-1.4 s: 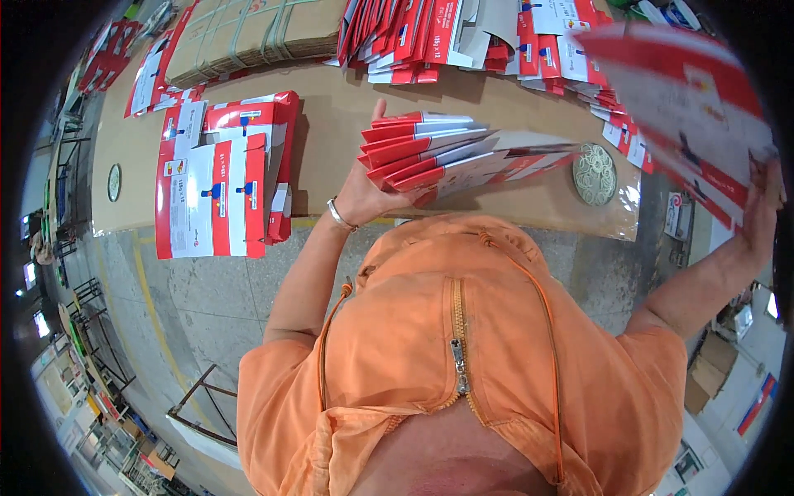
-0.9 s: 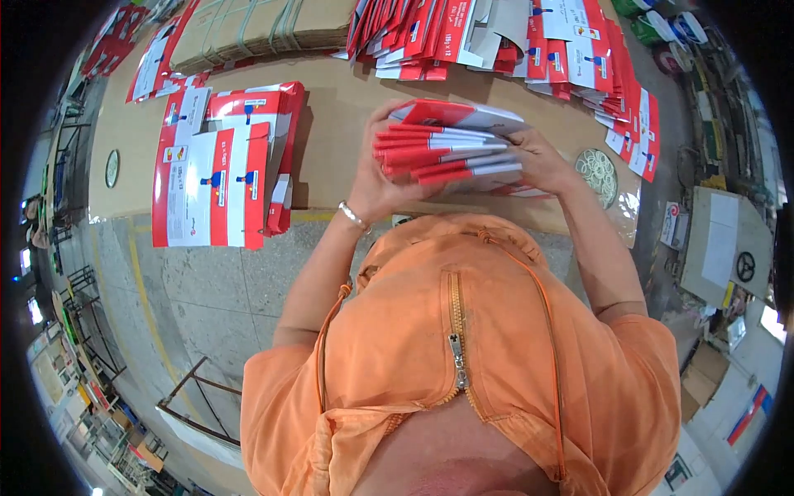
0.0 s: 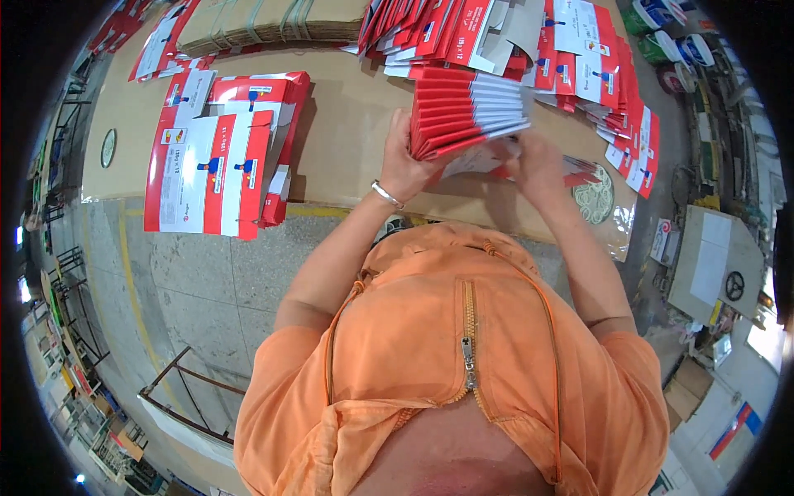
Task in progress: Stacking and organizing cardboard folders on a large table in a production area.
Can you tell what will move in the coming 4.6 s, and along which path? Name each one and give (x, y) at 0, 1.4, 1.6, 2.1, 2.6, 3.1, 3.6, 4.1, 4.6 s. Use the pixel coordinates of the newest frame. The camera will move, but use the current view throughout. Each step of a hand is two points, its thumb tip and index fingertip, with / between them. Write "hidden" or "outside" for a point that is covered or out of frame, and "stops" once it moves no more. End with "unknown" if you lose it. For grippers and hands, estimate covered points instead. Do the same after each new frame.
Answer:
stack of red and white cardboard folders: (469, 120) (471, 117) (469, 121) (459, 144) (474, 160) (482, 160) (487, 151) (455, 148) (448, 151)
red and white cardboard folder: (502, 37) (502, 37) (502, 37) (502, 37) (502, 37) outside (476, 107) hidden hidden
left hand: (463, 161)/(434, 111) (456, 160)/(435, 122) (454, 161)/(432, 125) (457, 193)/(433, 125) (453, 186)/(435, 146) (465, 181)/(444, 136) (478, 168)/(460, 122) (436, 179)/(432, 149) (433, 171)/(430, 154)
right hand: (489, 156)/(501, 131) (479, 175)/(491, 144) (474, 176)/(485, 116) (468, 174)/(486, 129) (484, 89)/(474, 31) (560, 19)/outside (514, 125)/(503, 109) (480, 174)/(491, 130) (583, 186)/(588, 179)

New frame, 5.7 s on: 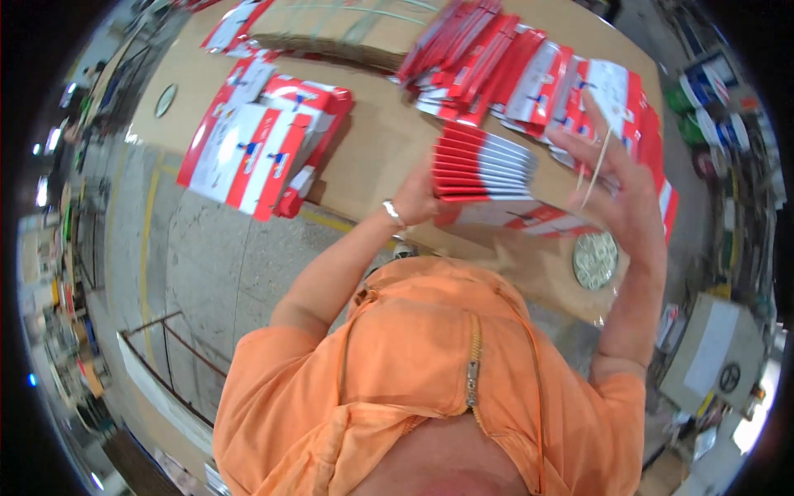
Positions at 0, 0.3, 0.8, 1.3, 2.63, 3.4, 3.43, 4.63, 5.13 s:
stack of red and white cardboard folders: (496, 180) (468, 178) (461, 174) (468, 195) (471, 147) (488, 199) (492, 200) (490, 198) (503, 222)
white rubber band: (593, 170) (486, 166) (478, 153) hidden hidden hidden hidden hidden hidden
left hand: (469, 206)/(466, 166) (477, 218)/(463, 145) (472, 192)/(452, 112) (411, 149)/(428, 134) (447, 120)/(435, 106) (445, 184)/(441, 160) (444, 188)/(442, 164) (460, 204)/(448, 166) (475, 215)/(465, 206)
right hand: (570, 200)/(576, 118) (485, 205)/(459, 116) (484, 170)/(474, 144) (463, 181)/(469, 150) (450, 142)/(501, 80) (443, 242)/(436, 213) (443, 243)/(435, 215) (502, 235)/(530, 226) (576, 235)/(576, 217)

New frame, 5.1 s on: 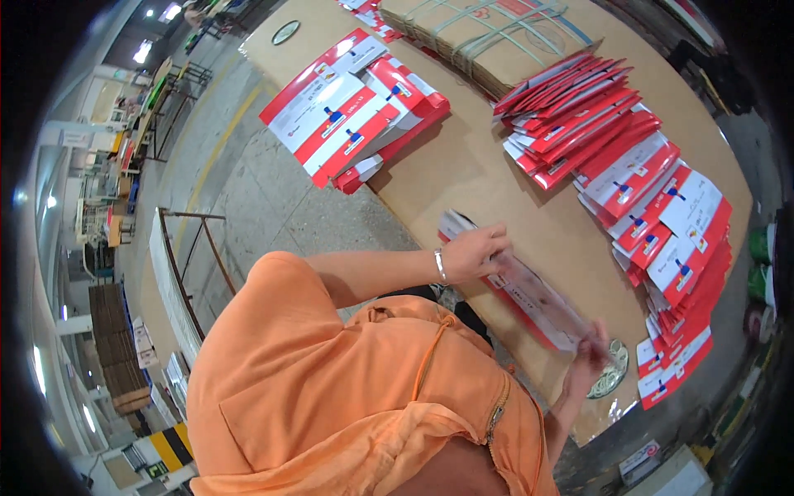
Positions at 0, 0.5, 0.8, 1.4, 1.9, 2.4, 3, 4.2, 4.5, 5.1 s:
stack of red and white cardboard folders: (527, 291) (554, 271) (474, 169) (378, 91) (363, 99) (366, 99) (367, 96) (363, 90) stops
stack of red and white cardboard folders: hidden hidden hidden hidden hidden hidden hidden (689, 228) (705, 147) (701, 218)
left hand: (503, 273)/(499, 260) (504, 267)/(509, 260) (429, 197)/(442, 170) (271, 72)/(294, 72) (337, 71)/(336, 70) (339, 66)/(341, 65) (336, 70)/(337, 69) (373, 88)/(372, 73) (458, 114)/(468, 94) (455, 178)/(469, 163)
right hand: (588, 338)/(599, 320) (595, 288)/(601, 281) (590, 235)/(649, 212) (416, 122)/(427, 121) (395, 116)/(412, 119) (386, 122)/(427, 128) (391, 125)/(422, 126) (680, 259)/(692, 273) (683, 219)/(695, 221) (669, 270)/(700, 288)

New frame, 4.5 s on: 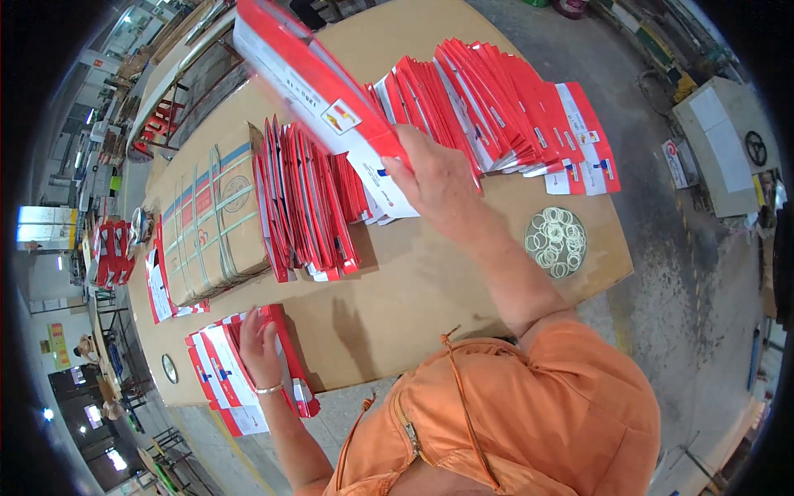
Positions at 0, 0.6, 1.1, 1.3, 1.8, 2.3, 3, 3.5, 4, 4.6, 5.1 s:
stack of red and white cardboard folders: (325, 102) (434, 80) (439, 73) (433, 74) (450, 77) (495, 60) (361, 333) (361, 350) (363, 368) (324, 370) (319, 364)
left hand: (270, 327)/(258, 311) (327, 339)/(319, 322) (331, 343)/(323, 327) (334, 343)/(326, 327) (343, 333)/(337, 316) (313, 310)/(287, 284) (340, 362)/(320, 340) (351, 366)/(336, 352) (358, 395)/(342, 379) (346, 382)/(312, 356) (342, 373)/(308, 355)
right hand: (398, 154)/(407, 131) (479, 136)/(507, 98) (471, 127)/(513, 105) (469, 132)/(501, 110) (479, 134)/(501, 112) (574, 79)/(571, 33) (340, 383)/(229, 385) (404, 332)/(400, 317) (539, 222)/(558, 180) (332, 383)/(313, 361) (354, 420)/(335, 344)

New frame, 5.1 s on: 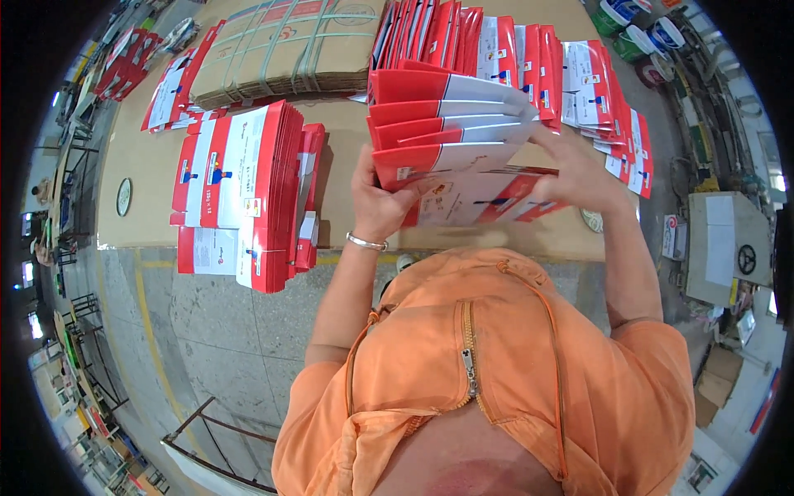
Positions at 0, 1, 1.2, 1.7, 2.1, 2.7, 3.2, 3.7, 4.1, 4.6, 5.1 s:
stack of red and white cardboard folders: (453, 146) (466, 151) (465, 142) (463, 141) (460, 137) (453, 137) (450, 143) (410, 173) (411, 181) (412, 177) (497, 161)
few red and white cardboard folders: hidden hidden hidden hidden hidden hidden hidden (567, 57) (567, 57) (573, 67) (595, 47)
left hand: (439, 187)/(409, 149) (456, 186)/(428, 152) (457, 185)/(427, 149) (456, 182)/(429, 147) (450, 180)/(429, 150) (442, 179)/(424, 154) (440, 183)/(421, 152) (419, 193)/(412, 177) (423, 193)/(416, 178) (420, 193)/(413, 182) (465, 192)/(455, 165)
right hand: (532, 192)/(507, 125) (473, 176)/(483, 146) (476, 177)/(491, 127) (469, 188)/(478, 164) (469, 185)/(477, 159) (465, 178)/(462, 134) (464, 179)/(454, 115) (532, 87)/(534, 70) (532, 103)/(543, 99) (526, 98)/(532, 92) (657, 87)/(647, 66)

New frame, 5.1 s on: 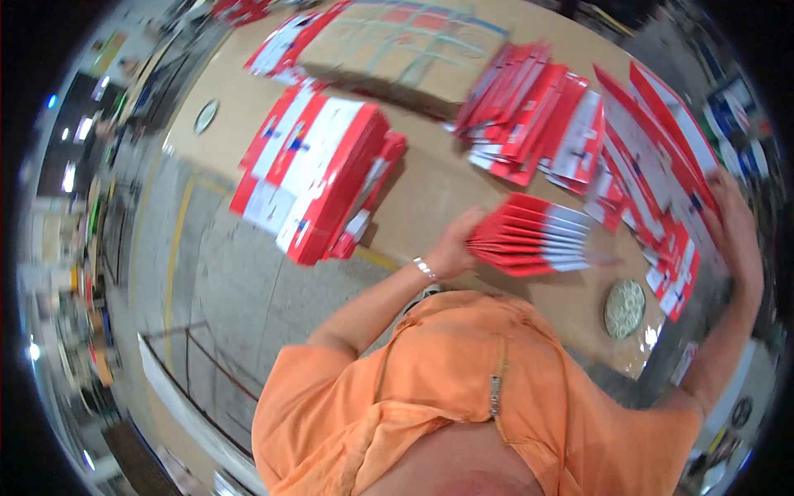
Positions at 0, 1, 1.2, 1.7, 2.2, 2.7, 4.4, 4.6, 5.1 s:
stack of red and white cardboard folders: (536, 236) (518, 221) (507, 228) (494, 234) (484, 235) (476, 248) (483, 223) (494, 212) (494, 207)
few red and white cardboard folders: (658, 155) (472, 180) (481, 185) (476, 205) (479, 212) hidden hidden hidden hidden
white rubber band: hidden hidden hidden hidden hidden hidden (612, 302) (602, 296) (542, 260)
left hand: (497, 253)/(498, 226) (475, 256)/(465, 222) (476, 268)/(462, 203) (465, 279)/(456, 207) (451, 264)/(460, 229) (464, 259)/(464, 233) (472, 244)/(470, 224) (479, 227)/(478, 208) (504, 251)/(497, 215)
right hand: (707, 208)/(703, 184) (568, 283)/(573, 173) (515, 299)/(529, 242) (507, 274)/(522, 242) (496, 276)/(520, 245) (497, 271)/(517, 247) (618, 299)/(614, 301) (541, 344)/(528, 342) (518, 288)/(519, 196)

